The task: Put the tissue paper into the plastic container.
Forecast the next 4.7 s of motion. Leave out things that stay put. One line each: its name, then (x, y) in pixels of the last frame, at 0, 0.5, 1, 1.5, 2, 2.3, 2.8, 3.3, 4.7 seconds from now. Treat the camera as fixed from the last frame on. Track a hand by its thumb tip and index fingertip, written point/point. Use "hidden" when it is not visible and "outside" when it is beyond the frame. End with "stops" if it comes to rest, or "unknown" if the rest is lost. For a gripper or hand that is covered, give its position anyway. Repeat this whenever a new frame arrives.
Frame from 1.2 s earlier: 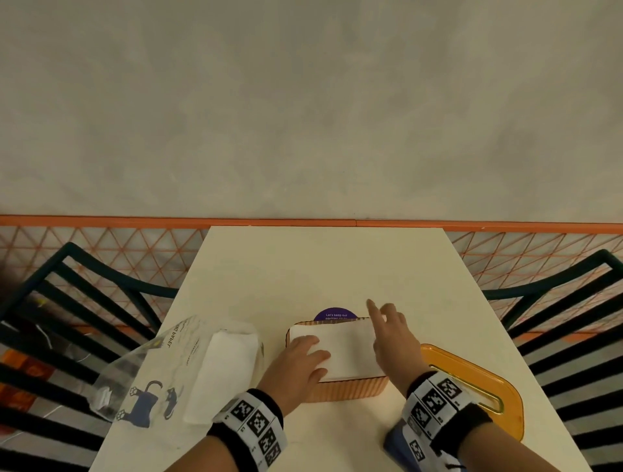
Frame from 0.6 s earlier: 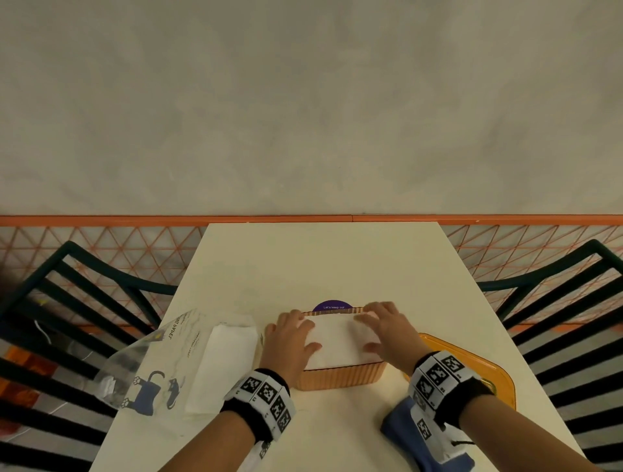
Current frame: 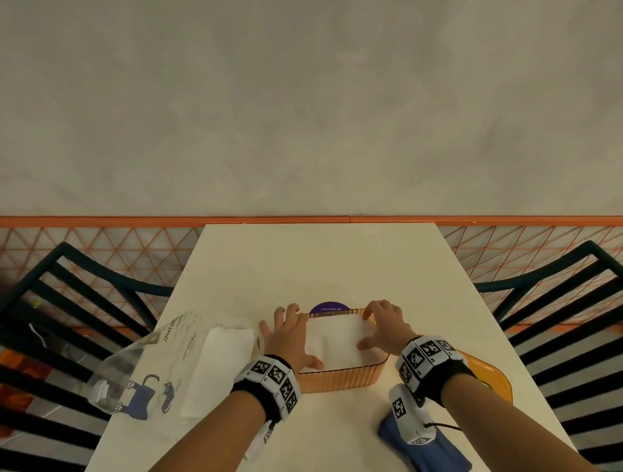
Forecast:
left hand: (323, 362)/(306, 314) (325, 359)/(315, 320) (316, 324)/(316, 319) (317, 347)/(317, 331) (292, 362)/(324, 320) (312, 352)/(321, 321) (312, 339)/(313, 333) (311, 334)/(310, 330) (306, 358)/(311, 354)
right hand: (356, 344)/(363, 316) (358, 348)/(355, 304) (355, 346)/(347, 312) (346, 340)/(334, 309) (356, 359)/(337, 309) (357, 348)/(344, 308) (361, 342)/(359, 338) (360, 339)/(362, 334) (416, 358)/(420, 324)

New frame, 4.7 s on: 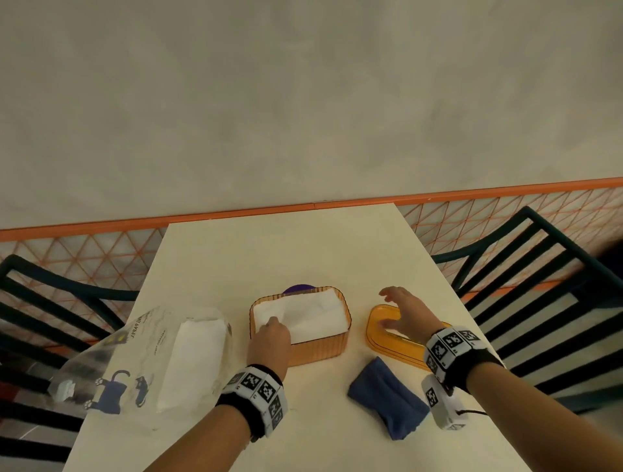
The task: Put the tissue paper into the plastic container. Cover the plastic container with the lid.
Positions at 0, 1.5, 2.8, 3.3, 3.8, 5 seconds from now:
orange slotted plastic lid: (409, 338) (308, 288) (295, 315) (301, 317) stops
left hand: (274, 335)/(280, 332) (269, 334)/(277, 321) (259, 316)/(260, 300) (299, 307)/(300, 303) (281, 300)/(281, 304) (261, 308)/(258, 304)
right hand: (375, 322)/(378, 292) (329, 323)/(315, 253) (306, 304)/(310, 290) (315, 305)/(315, 298) (318, 301)/(318, 296) (332, 300)/(328, 295)

